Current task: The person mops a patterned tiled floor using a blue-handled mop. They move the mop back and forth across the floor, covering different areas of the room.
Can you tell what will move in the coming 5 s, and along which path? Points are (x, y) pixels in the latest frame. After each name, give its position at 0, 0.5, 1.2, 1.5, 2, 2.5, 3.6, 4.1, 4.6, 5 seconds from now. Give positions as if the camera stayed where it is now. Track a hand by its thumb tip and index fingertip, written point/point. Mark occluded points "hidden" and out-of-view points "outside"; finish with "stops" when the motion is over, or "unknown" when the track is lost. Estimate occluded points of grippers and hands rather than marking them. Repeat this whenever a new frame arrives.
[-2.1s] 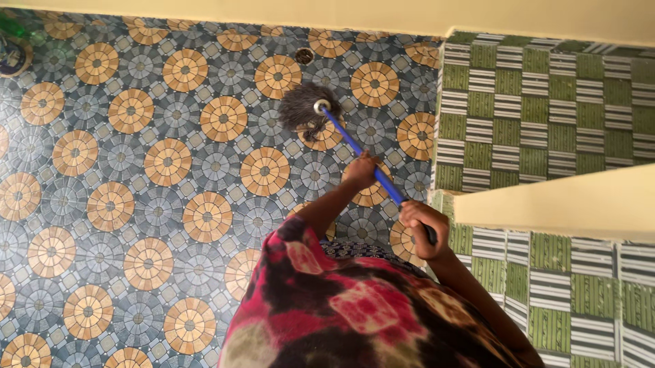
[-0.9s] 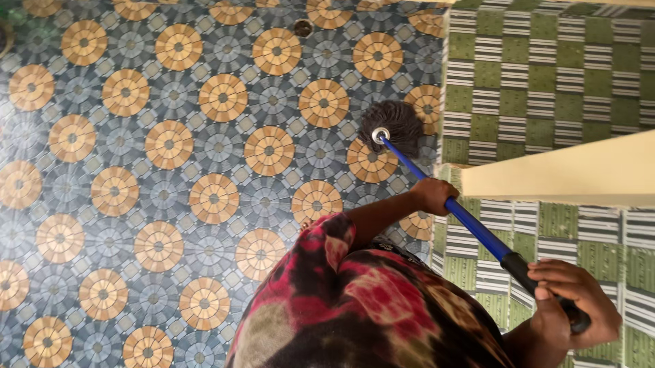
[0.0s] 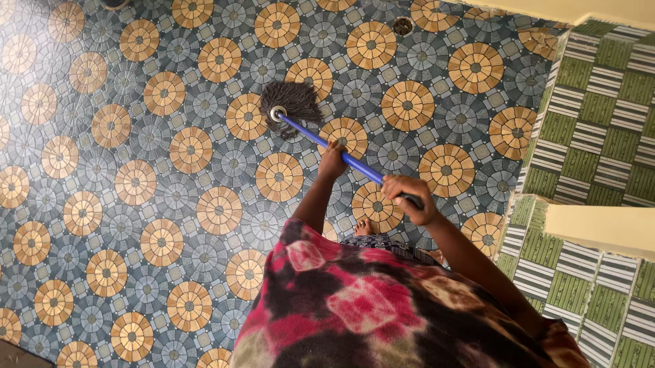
blue-handled string mop: (320, 141) (371, 174) (566, 291) (584, 313) (544, 291) (454, 236) (318, 215) (328, 229) (438, 269) (556, 331)
left hand: (351, 154)/(349, 149) (387, 191)/(390, 183) (558, 315)/(563, 307) (571, 331)/(574, 325) (557, 324)/(559, 316) (493, 266)/(496, 258) (358, 219)/(356, 211) (359, 232)/(358, 226) (461, 285)/(459, 280) outside/(572, 364)
right hand: (399, 201)/(393, 200) (457, 267)/(451, 267) outside outside outside outside (459, 274)/(454, 269) (449, 298)/(443, 301) outside outside

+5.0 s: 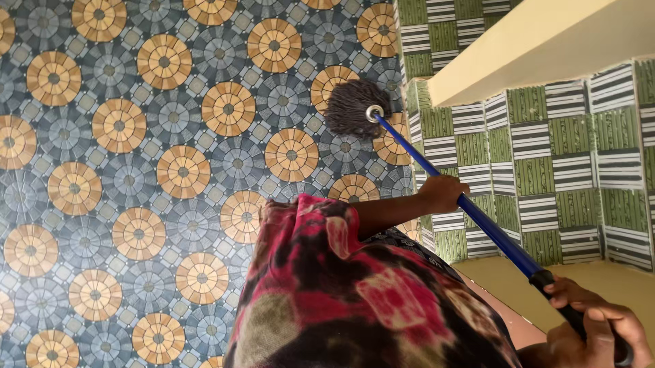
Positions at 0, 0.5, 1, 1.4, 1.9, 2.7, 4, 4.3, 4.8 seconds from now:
blue-handled string mop: (429, 169) (421, 161) (310, 168) (177, 189) (167, 205) (402, 255) (404, 226) (391, 146) (375, 88)
left hand: (459, 203)/(466, 195) (465, 198)/(459, 188) (354, 177)/(346, 171) (238, 183)/(228, 174) (226, 198)/(224, 188) (420, 264)/(424, 259) (405, 264)/(412, 248) (382, 188)/(392, 174) (367, 134)/(384, 114)
right hand: (586, 310)/(581, 315) (603, 298)/(595, 289) unknown

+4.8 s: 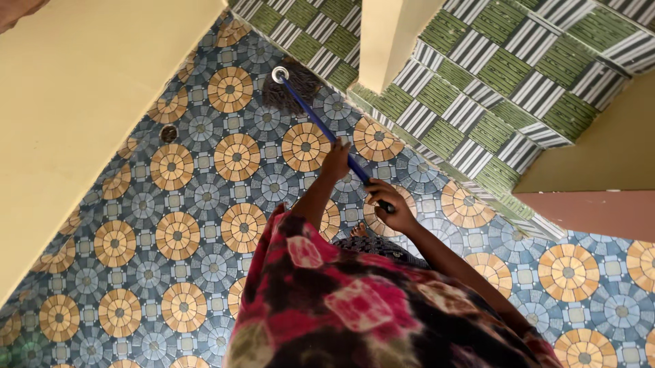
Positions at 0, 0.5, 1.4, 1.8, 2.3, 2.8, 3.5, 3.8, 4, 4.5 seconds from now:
blue-handled string mop: (327, 133) (365, 156) outside outside outside (502, 271) (407, 187) (424, 218) (485, 269) outside
left hand: (352, 164)/(352, 140) (391, 182)/(383, 163) outside outside outside (515, 325)/(517, 316) (426, 211)/(426, 197) (438, 234)/(439, 221) (496, 277)/(500, 264) outside
right hand: (377, 208)/(373, 205) (425, 236)/(424, 233) outside outside outside outside (510, 279)/(504, 270) (530, 323)/(522, 315) outside outside

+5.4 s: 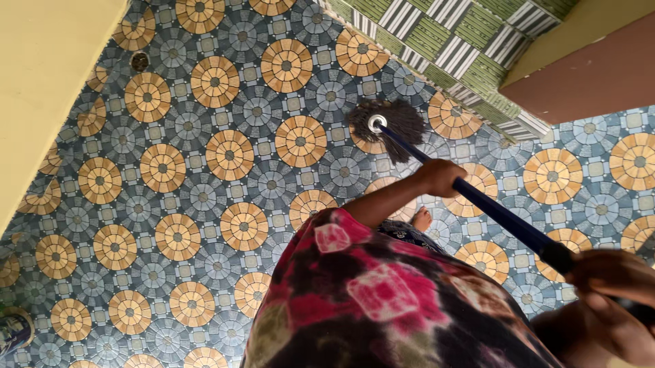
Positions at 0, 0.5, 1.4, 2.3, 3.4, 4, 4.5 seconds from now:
blue-handled string mop: (424, 158) (322, 112) (393, 170) (536, 279) (360, 176) (294, 231) (320, 274)
left hand: (460, 190)/(451, 186) (355, 139)/(351, 133) (406, 186)/(408, 173) (569, 312)/(563, 301) (397, 165)/(393, 161) (318, 201)/(313, 196) (331, 228)/(321, 230)
right hand: (567, 285)/(575, 291) (396, 203)/(395, 200) (501, 288)/(494, 283) outside (478, 280)/(470, 269) (429, 229)/(421, 219) (412, 216)/(396, 212)

